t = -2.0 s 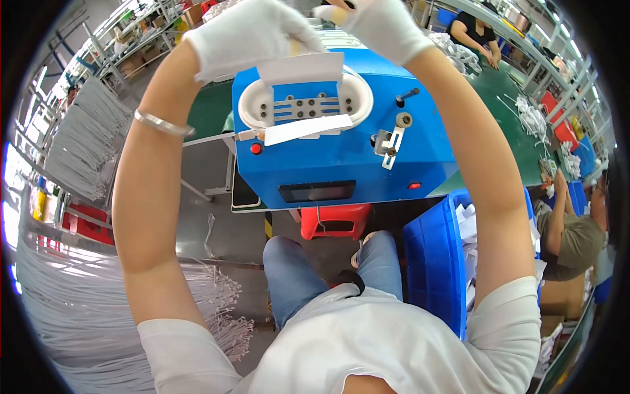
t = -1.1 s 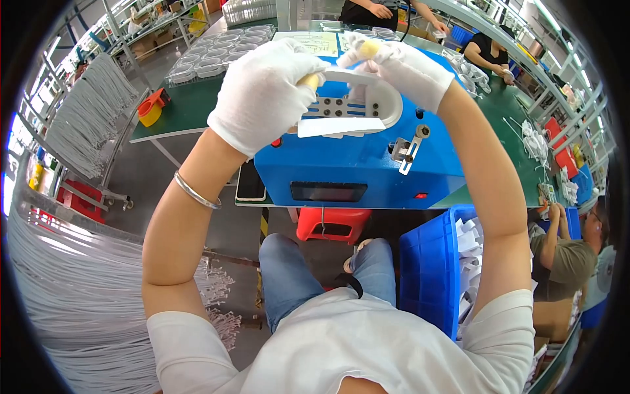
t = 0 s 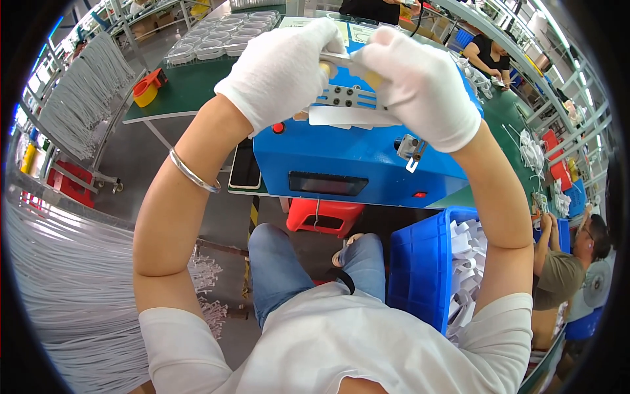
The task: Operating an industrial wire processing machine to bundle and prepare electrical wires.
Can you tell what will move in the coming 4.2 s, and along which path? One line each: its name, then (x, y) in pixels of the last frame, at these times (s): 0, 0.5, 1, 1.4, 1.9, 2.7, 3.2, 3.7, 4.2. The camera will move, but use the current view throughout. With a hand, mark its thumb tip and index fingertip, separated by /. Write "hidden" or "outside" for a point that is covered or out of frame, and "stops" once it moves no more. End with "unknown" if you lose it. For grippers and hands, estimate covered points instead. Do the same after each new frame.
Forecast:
left hand: (310, 69)/(328, 49) (325, 65)/(331, 47) (325, 63)/(330, 48) (324, 62)/(332, 47) (330, 55)/(325, 48) (325, 57)/(324, 49) (323, 59)/(322, 50) (328, 60)/(335, 50) (284, 85)/(292, 65)
right hand: (379, 68)/(364, 59) (381, 61)/(365, 51) (377, 67)/(359, 53) (380, 59)/(365, 50) (383, 84)/(358, 64) (398, 57)/(380, 43) (382, 56)/(371, 47) (385, 60)/(374, 47) (398, 47)/(367, 56)

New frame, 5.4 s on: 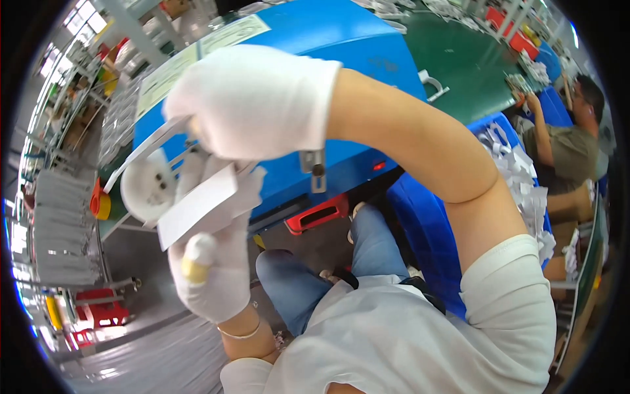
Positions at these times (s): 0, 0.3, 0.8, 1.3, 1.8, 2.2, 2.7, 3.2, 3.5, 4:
coiled white cable in paper sleeve: (192, 177) (117, 241) (433, 89) (437, 93) (437, 93) (437, 93) (437, 93) (437, 93) (437, 93) hidden
white paper sleeve: hidden hidden hidden hidden (436, 106) (277, 246) (201, 225) (177, 174) (170, 184) (179, 173)
left hand: (194, 243)/(193, 161) (152, 304)/(139, 166) (238, 310)/(219, 261) (261, 278)/(246, 242) (341, 233)/(317, 173) (237, 215)/(210, 157) (166, 192)/(153, 178) (137, 158)/(154, 147) (207, 206)/(216, 191) (190, 238)/(190, 229)
right hand: (210, 127)/(205, 124) (171, 117)/(185, 104) (428, 84)/(427, 87) (511, 152)/(517, 148) (491, 133)/(497, 126) (324, 107)/(306, 99) (267, 112)/(241, 95) (234, 110)/(230, 93) (210, 100)/(197, 79) (269, 85)/(249, 45)

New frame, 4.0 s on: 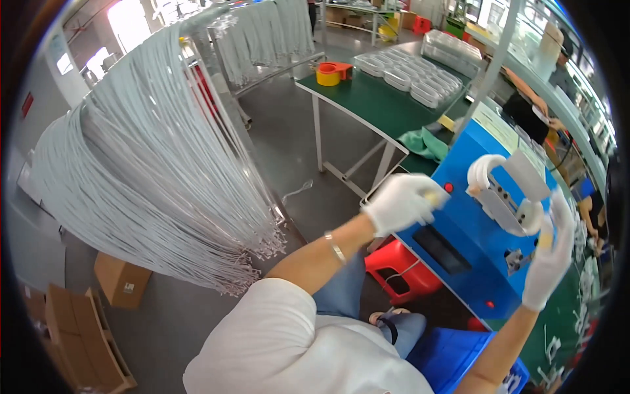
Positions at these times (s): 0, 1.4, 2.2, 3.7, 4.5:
white cable: hidden (156, 160) (183, 133) (476, 283) (443, 241)
left hand: (431, 194)/(435, 191) (156, 163)/(141, 157) (183, 129)/(174, 155) (468, 255)/(457, 271) (462, 165)/(459, 169)
right hand: (547, 217)/(557, 196) (453, 293)/(449, 288) (433, 299)/(430, 296) (480, 330)/(480, 314) (523, 321)/(522, 322)

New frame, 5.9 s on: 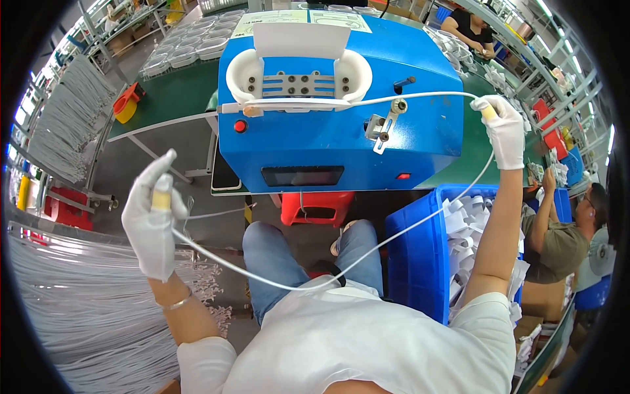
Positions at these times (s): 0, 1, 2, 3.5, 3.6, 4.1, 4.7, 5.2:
white paper sleeve: (299, 67) (299, 67) (299, 67) (310, 65) (308, 66) (308, 72) (309, 72) (298, 81)
white cable: (472, 182) (445, 133) (325, 102) (311, 80) (311, 79) (313, 80) (312, 79) (297, 84)
left hand: (170, 174)/(171, 155) (340, 264)/(345, 255) (355, 246)/(370, 218) (275, 56)/(284, 43) (269, 49)/(279, 27) (281, 53)/(285, 34) (266, 52)/(265, 38) (236, 98)/(228, 65)
right hand: (480, 102)/(475, 103) (472, 147)/(469, 150) (431, 116)/(427, 122) (326, 21)/(319, 37) (322, 21)/(314, 34) (325, 44)/(313, 35) (293, 44)/(313, 52) (314, 53)/(307, 53)

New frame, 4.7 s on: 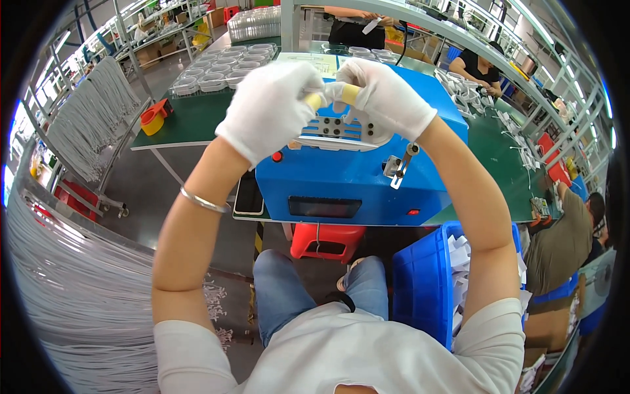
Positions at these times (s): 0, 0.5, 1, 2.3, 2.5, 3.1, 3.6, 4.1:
white paper sleeve: (335, 114) (323, 121) (317, 121) (474, 173) (474, 173) (474, 173) (474, 173) hidden
white cable: (335, 120) (321, 123) (315, 123) (476, 177) (476, 177) (476, 177) (476, 177) hidden
white paper sleeve: hidden hidden hidden hidden hidden (463, 252) (505, 234) (463, 217)
white paper sleeve: hidden hidden hidden hidden hidden hidden (505, 234) (464, 221)
left hand: (305, 95)/(306, 83) (278, 131)/(274, 102) (315, 160)/(330, 142) (287, 229)/(284, 210) (308, 227)/(303, 209) (320, 235)/(317, 223) (330, 229)/(326, 219) (436, 244)/(433, 188)
right hand: (328, 91)/(342, 98) (346, 101)/(338, 99) (347, 106)/(345, 107) (477, 225)/(482, 227) (458, 236)/(465, 234) (463, 254)/(461, 249) (519, 233)/(517, 232) (501, 195)/(494, 191)

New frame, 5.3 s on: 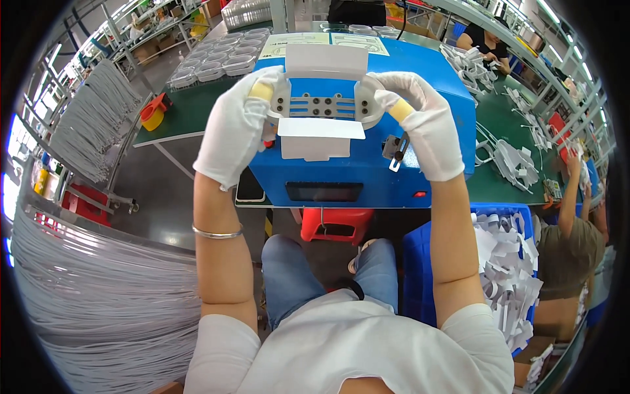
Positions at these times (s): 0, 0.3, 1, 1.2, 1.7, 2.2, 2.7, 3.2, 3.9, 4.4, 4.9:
white paper sleeve: (321, 103) (322, 102) (321, 99) (349, 103) (349, 103) (349, 103) (366, 120) (368, 113) (324, 132) hidden hidden
white paper sleeve: (321, 110) (322, 109) (318, 110) (345, 109) (345, 109) (345, 109) (374, 131) (385, 109) (333, 247) (319, 281) (290, 256)
left hand: (272, 78)/(281, 78) (281, 139)/(295, 142) (314, 159)/(324, 151) (276, 193)/(284, 181) (143, 248)/(139, 237) (302, 219)/(302, 206) (282, 149)/(277, 135) (312, 100)/(308, 91) (303, 244)/(309, 225) (305, 283)/(304, 277) (264, 253)/(273, 254)
right hand: (383, 94)/(379, 81) (372, 66)/(367, 54) (379, 66)/(358, 33) (467, 117)/(454, 95) (347, 259)/(344, 256) (357, 256)/(353, 250) (422, 167)/(431, 142) (408, 125)/(383, 95) (360, 248)/(345, 235) (360, 271)/(353, 261) (345, 241)/(341, 224)

